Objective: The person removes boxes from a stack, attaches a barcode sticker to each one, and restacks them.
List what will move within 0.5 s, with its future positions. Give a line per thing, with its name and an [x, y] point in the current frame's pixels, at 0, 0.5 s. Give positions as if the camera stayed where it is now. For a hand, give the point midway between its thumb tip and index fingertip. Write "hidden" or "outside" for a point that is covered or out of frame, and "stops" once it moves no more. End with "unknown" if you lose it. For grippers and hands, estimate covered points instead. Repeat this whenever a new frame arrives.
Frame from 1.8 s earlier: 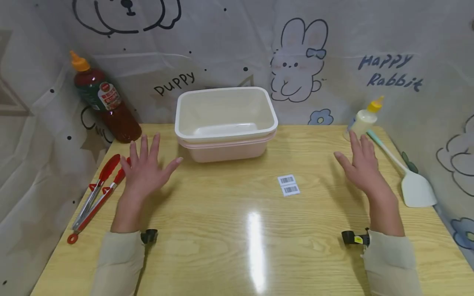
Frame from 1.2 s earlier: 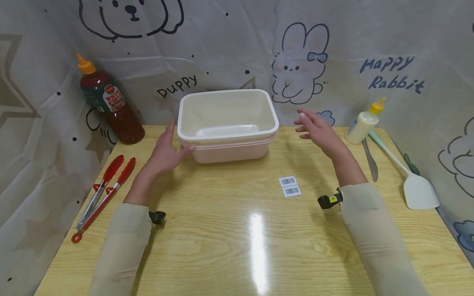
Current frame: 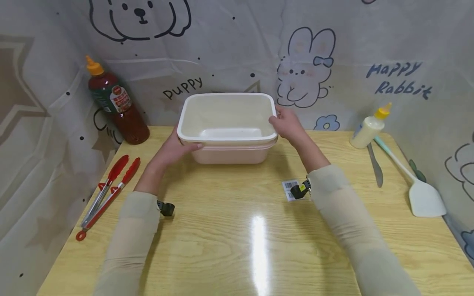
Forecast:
right hand: [271, 113] [272, 99]

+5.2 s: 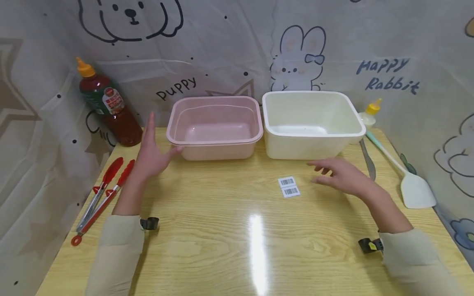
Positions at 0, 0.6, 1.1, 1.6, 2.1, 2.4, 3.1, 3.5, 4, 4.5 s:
barcode sticker: [290, 192] [287, 191] [283, 189] [272, 188] [272, 195] [272, 187] [247, 186] [241, 185] [241, 180] [253, 166]
barcode sticker: [287, 182] [285, 181] [282, 179] [273, 182] [273, 184] hidden hidden hidden hidden hidden
light blue sticker backing paper: [289, 187] [287, 186] [283, 184] [273, 185] [273, 189] [272, 187] [247, 186] [241, 188] [240, 190] [242, 194]
left hand: [170, 130] [205, 159] [224, 173] [230, 169] unknown
right hand: [307, 171] [287, 183] [283, 183] [275, 184] [270, 187] [269, 187] [244, 191] [242, 181] [243, 176] [254, 162]

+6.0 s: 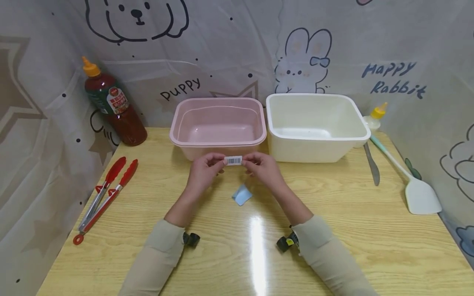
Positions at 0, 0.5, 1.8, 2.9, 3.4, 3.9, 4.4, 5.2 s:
right hand: [241, 161] [242, 158] [239, 155] [240, 154] [240, 155] [232, 155] [235, 154] [236, 158]

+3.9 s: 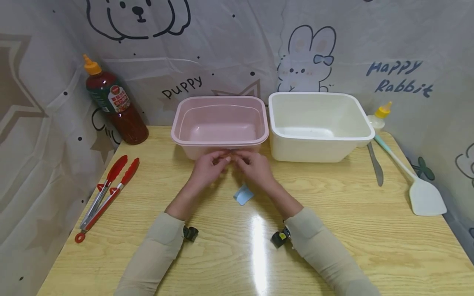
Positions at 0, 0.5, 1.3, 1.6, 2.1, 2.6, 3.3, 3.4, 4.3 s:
light blue sticker backing paper: [244, 195] [244, 195] [244, 195] [244, 195] [244, 195] [244, 195] [243, 196] [243, 196] [258, 177]
left hand: [229, 154] [232, 154] [226, 156] [230, 154] [230, 155] [233, 164] [239, 173] [240, 174] [253, 176]
right hand: [234, 155] [237, 153] [238, 157] [236, 157] [238, 156] [241, 173] [242, 183] [242, 184] [261, 170]

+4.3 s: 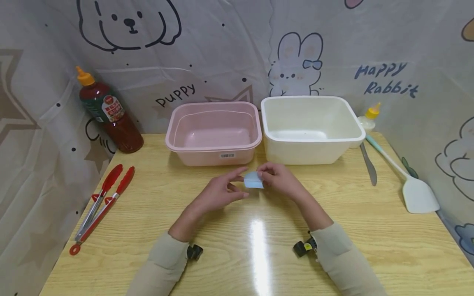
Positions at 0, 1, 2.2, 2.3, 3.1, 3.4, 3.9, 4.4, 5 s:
barcode sticker: hidden [253, 173] [250, 175] [251, 175] [255, 171] [261, 165] [269, 162] [269, 162] [256, 170]
light blue sticker backing paper: [253, 181] [254, 175] [253, 179] [254, 179] [256, 181] [255, 176] [254, 176] [244, 197] [246, 199]
left hand: [247, 180] [246, 176] [249, 176] [249, 176] [251, 181] [250, 181] [247, 181] [240, 188] [254, 175]
right hand: [256, 173] [259, 166] [252, 174] [252, 173] [256, 172] [264, 165] [272, 160] [273, 159] [256, 169]

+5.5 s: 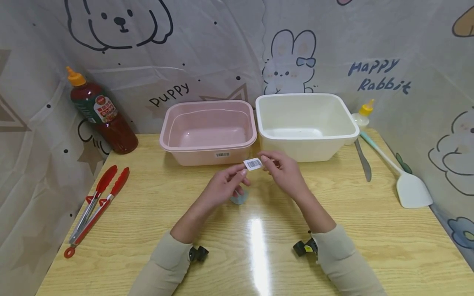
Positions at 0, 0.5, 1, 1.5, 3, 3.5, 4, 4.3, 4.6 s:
barcode sticker: [253, 164] [265, 162] [284, 154] [284, 152] [286, 151] stops
left hand: [248, 168] [257, 167] [271, 159] [275, 158] [282, 157] stops
right hand: [258, 157] [270, 159] [289, 158] [289, 152] [292, 152] stops

